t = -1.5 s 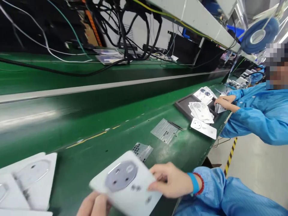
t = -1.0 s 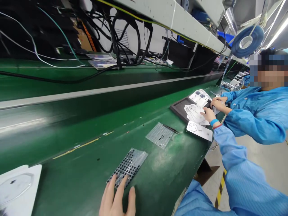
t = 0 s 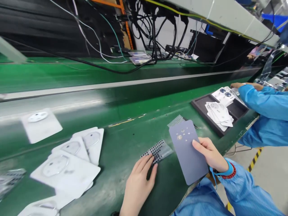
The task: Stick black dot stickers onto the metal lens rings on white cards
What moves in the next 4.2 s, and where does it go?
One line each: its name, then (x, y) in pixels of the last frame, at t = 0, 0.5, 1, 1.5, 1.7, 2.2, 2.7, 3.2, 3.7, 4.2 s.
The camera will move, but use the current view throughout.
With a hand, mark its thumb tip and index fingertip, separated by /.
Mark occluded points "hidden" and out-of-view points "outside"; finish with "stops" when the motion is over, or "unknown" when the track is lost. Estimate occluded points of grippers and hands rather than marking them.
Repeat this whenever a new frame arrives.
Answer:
white card with metal lens ring: (189, 151) (172, 157) (167, 154) (121, 161) (113, 174) (135, 165) (135, 165) (135, 165) (132, 183) (128, 189)
clear sheet of black dot stickers: (157, 152) (157, 152) (157, 152) (157, 152) (154, 157) (149, 152) (152, 153) (153, 154) (155, 147) (155, 147)
left hand: (154, 164)/(155, 157) (152, 161)/(153, 154) (146, 156)/(142, 148) (113, 165)/(123, 154) (100, 167)/(93, 162) (143, 161)/(149, 163) (145, 160)/(151, 158) (135, 162)/(138, 160) (133, 178)/(140, 180) (133, 181)/(139, 177)
right hand: (192, 141)/(188, 153) (179, 148)/(176, 161) (172, 145)/(174, 155) (143, 174)/(136, 160) (150, 158)/(146, 153) (153, 159)/(146, 155) (149, 155)/(146, 158) (153, 152)/(152, 157) (137, 167)/(129, 174) (145, 177)/(121, 180)

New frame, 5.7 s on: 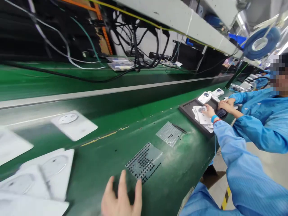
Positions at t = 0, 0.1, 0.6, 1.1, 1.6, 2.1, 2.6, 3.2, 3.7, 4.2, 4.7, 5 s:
white card with metal lens ring: (74, 125) (74, 125) (74, 125) (74, 125) (74, 125) (99, 116) (114, 111) (114, 109) (154, 155) (152, 172) (147, 174) (145, 178)
clear sheet of black dot stickers: (144, 162) (144, 162) (140, 169) (134, 173) (138, 179) (141, 163) stops
right hand: (204, 104)/(204, 104) (198, 109)/(198, 108) (151, 157)/(148, 150) (142, 170)/(138, 174) (143, 176)/(140, 182) (148, 161)/(145, 165) (152, 154)/(150, 159) (154, 150)/(151, 157) (157, 143)/(153, 146) (156, 159)/(149, 163) (156, 167)/(144, 167) (161, 175)/(143, 172)

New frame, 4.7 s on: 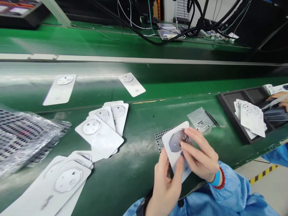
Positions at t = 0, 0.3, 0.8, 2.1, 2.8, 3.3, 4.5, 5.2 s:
white card with metal lens ring: (179, 153) (176, 155) (172, 161) (126, 163) (165, 154) (165, 154) (168, 161) (165, 159)
clear sheet of black dot stickers: (163, 139) (163, 139) (163, 139) (169, 140) (171, 146) (170, 147) (178, 135) (178, 135)
left hand: (181, 157)/(177, 140) (177, 153)/(175, 142) (173, 155)/(173, 149) (127, 149)/(114, 140) (165, 142)/(171, 149) (164, 142)/(167, 149) (162, 157)/(168, 150) unknown
right hand: (186, 149)/(178, 146) (188, 158)/(175, 148) (188, 162)/(173, 154) (172, 147)/(167, 143) (166, 145)/(162, 146) (166, 150)/(162, 150) (171, 157)/(160, 154) (164, 167)/(166, 156)

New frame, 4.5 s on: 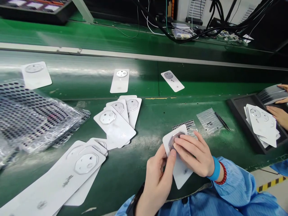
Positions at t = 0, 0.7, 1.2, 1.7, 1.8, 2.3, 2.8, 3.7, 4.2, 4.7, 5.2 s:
white card with metal lens ring: (179, 156) (176, 154) (196, 142) (264, 120) (264, 125) stops
white card with metal lens ring: (172, 81) (172, 81) (172, 81) (172, 81) (172, 81) (184, 79) (158, 138) (171, 143) (171, 143) (170, 142) (168, 148)
clear sheet of black dot stickers: (187, 128) (187, 128) (187, 128) (187, 128) (187, 128) (187, 128) (189, 132) (183, 139) (185, 136) (191, 129) (191, 129)
right hand: (184, 153)/(173, 148) (179, 161)/(179, 151) (209, 131)/(203, 131) (236, 96)/(237, 94) (213, 94)/(216, 89) (182, 84)/(183, 83) (184, 136)/(183, 136) (179, 139)/(178, 142) (183, 130)/(181, 133) (177, 137)/(170, 138) (182, 140)/(170, 135)

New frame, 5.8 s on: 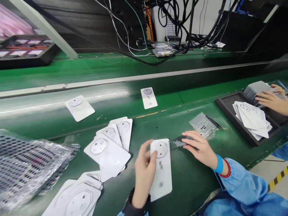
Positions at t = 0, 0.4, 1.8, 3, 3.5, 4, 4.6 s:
white card with metal lens ring: (160, 169) (171, 167) (169, 167) (160, 163) (252, 109) (251, 117) (251, 117)
white card with metal lens ring: (148, 98) (148, 98) (148, 98) (148, 98) (148, 98) (170, 91) (133, 150)
clear sheet of black dot stickers: (181, 141) (175, 144) (188, 134) stops
left hand: (158, 149)/(150, 139) (166, 151)/(171, 152) (162, 156)/(164, 149) unknown
right hand: (185, 146)/(180, 142) (181, 155)/(175, 150) (164, 149)/(160, 154) (164, 170)/(164, 151) (272, 95)/(272, 89) (162, 100)/(172, 91) (164, 159)/(161, 138)

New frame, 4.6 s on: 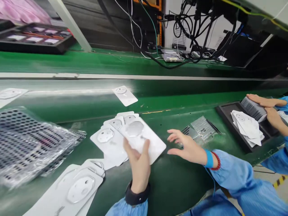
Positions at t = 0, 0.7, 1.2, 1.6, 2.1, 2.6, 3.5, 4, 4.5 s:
white card with metal lens ring: (143, 139) (167, 148) (167, 148) (167, 148) (167, 149) (165, 148) (155, 153) (177, 160) (177, 160)
clear sheet of black dot stickers: (187, 134) (178, 142) (179, 145) (179, 145) (180, 141) (180, 141) (180, 141) (182, 156) (175, 150)
left hand: (148, 136)/(122, 133) (172, 146)/(173, 146) (172, 147)/(175, 149) (164, 143)/(162, 137) (169, 150)/(169, 149) (167, 150)/(167, 158) (152, 149)/(150, 161) (173, 148)/(176, 154) (172, 146)/(174, 152)
right hand: (167, 154)/(166, 134) (177, 153)/(172, 150) (175, 149)/(171, 150) (177, 145)/(176, 151) (171, 141)/(169, 144) (172, 145)/(167, 147) (186, 141)/(187, 127) (182, 148)/(173, 137) (174, 145)/(172, 148)

